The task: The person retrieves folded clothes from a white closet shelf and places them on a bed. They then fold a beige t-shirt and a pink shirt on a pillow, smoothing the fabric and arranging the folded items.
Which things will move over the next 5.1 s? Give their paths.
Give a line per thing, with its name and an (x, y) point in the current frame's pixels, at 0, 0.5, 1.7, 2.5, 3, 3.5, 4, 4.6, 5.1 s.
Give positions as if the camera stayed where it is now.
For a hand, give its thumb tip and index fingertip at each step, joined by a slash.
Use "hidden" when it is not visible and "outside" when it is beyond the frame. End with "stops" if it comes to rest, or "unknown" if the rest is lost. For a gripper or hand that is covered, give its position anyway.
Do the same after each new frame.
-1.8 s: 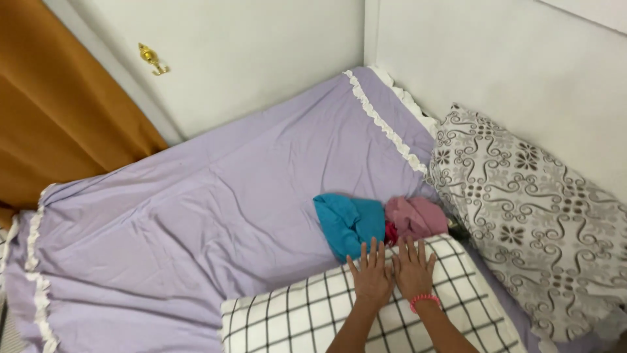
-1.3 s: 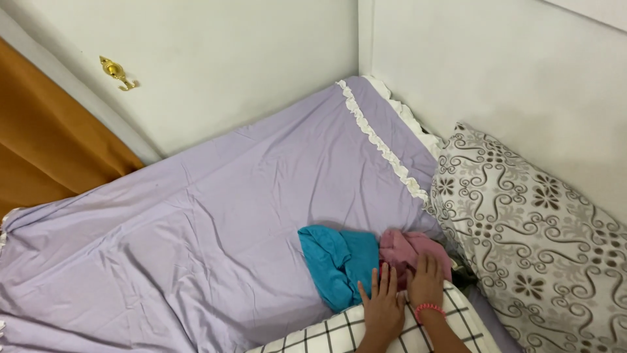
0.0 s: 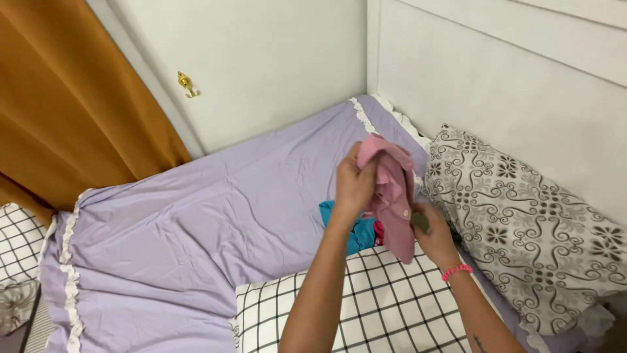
pink buttoned shirt: (390, 194) (359, 211) (387, 299) (384, 293) (380, 291) (372, 295) (376, 300) stops
left hand: (377, 160)/(381, 150) (329, 161)/(337, 154) (310, 326)/(296, 308) (303, 293)/(297, 286) (339, 296)/(328, 273) (289, 289)/(273, 277) (356, 270)/(349, 254) (315, 260)/(303, 252) (374, 257)/(374, 242)
right hand: (411, 221)/(415, 203) (391, 236)/(386, 224) (471, 318)/(460, 301) (446, 296)/(447, 290) (365, 314)/(363, 288) (438, 294)/(445, 273) (370, 273)/(372, 255) (431, 258)/(441, 246) (382, 255)/(380, 245)

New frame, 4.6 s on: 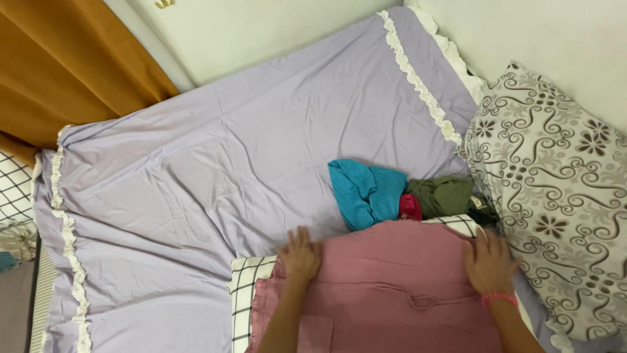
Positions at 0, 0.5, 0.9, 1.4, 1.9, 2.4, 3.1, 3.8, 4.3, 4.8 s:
pink buttoned shirt: (387, 292) (386, 286) (382, 293) (391, 308) (392, 310) (389, 306) (387, 311) (392, 310) (385, 307) (377, 304)
left hand: (321, 240)/(307, 227) (390, 237)/(392, 218) (357, 243)/(353, 234) (303, 271)/(303, 259) (295, 308)/(298, 289) (299, 275)/(280, 269) (278, 269)/(275, 259) (342, 280)/(328, 257) (366, 291)/(356, 264) (322, 279)/(314, 254)
right hand: (460, 244)/(474, 229) (400, 234)/(399, 221) (427, 244)/(428, 235) (481, 277)/(476, 263) (492, 317)/(488, 301) (465, 293)/(467, 281) (427, 270)/(432, 264) (429, 289)/(447, 264) (406, 292)/(415, 265) (472, 290)/(489, 272)

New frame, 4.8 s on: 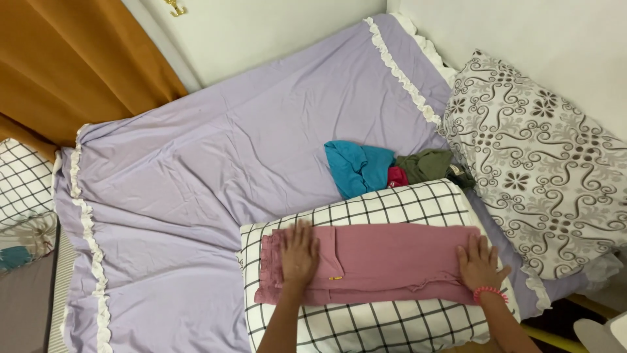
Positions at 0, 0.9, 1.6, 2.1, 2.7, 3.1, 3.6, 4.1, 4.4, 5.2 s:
left hand: (322, 241)/(314, 222) (303, 236)/(292, 227) (368, 251)/(360, 229) (350, 249)/(343, 232) (367, 248)/(362, 226) (353, 246)/(347, 225) (349, 246)/(341, 223) (327, 230)/(314, 212) (366, 244)/(356, 223) (352, 240)/(338, 219)
right hand: (456, 248)/(470, 232) (387, 244)/(398, 223) (382, 249)/(388, 226) (430, 240)/(443, 224) (389, 247)/(397, 225) (427, 241)/(438, 224) (390, 247)/(397, 224) (425, 237)/(442, 220) (372, 252)/(375, 227) (418, 242)/(435, 223)

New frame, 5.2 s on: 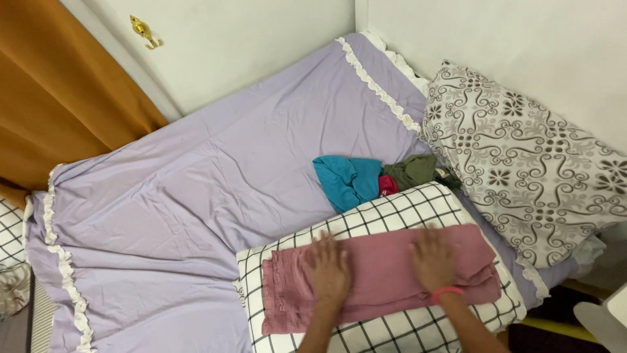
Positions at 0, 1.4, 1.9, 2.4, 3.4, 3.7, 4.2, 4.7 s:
pink buttoned shirt: (379, 275) (346, 278) (337, 279) (337, 284) (376, 267) (390, 265) (375, 266) (371, 269)
left hand: (345, 251)/(329, 232) (347, 242)/(369, 245) (317, 262)/(317, 258) (310, 270)/(279, 265) (335, 254)/(330, 246) (343, 250)/(333, 257) (343, 249)/(327, 238) (367, 261)/(361, 238)
right hand: (409, 247)/(423, 226) (364, 263)/(367, 236) (346, 263)/(346, 241) (337, 278)/(343, 251) (429, 247)/(437, 244) (448, 254)/(455, 249) (397, 248)/(410, 229) (385, 264)/(391, 240)

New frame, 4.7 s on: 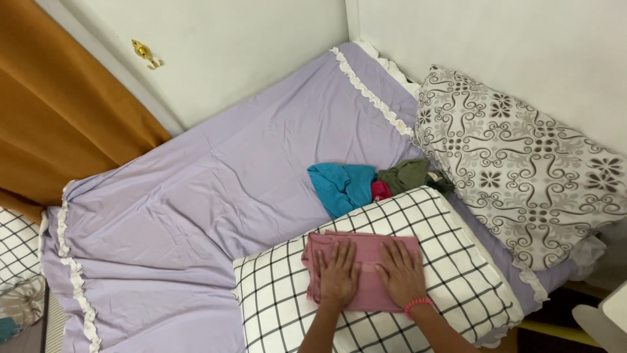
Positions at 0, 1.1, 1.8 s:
left hand: (360, 263)/(353, 241) (340, 247)/(327, 234) (378, 292)/(384, 310)
right hand: (378, 266)/(383, 243) (387, 242)/(396, 227) (396, 252)/(401, 236)

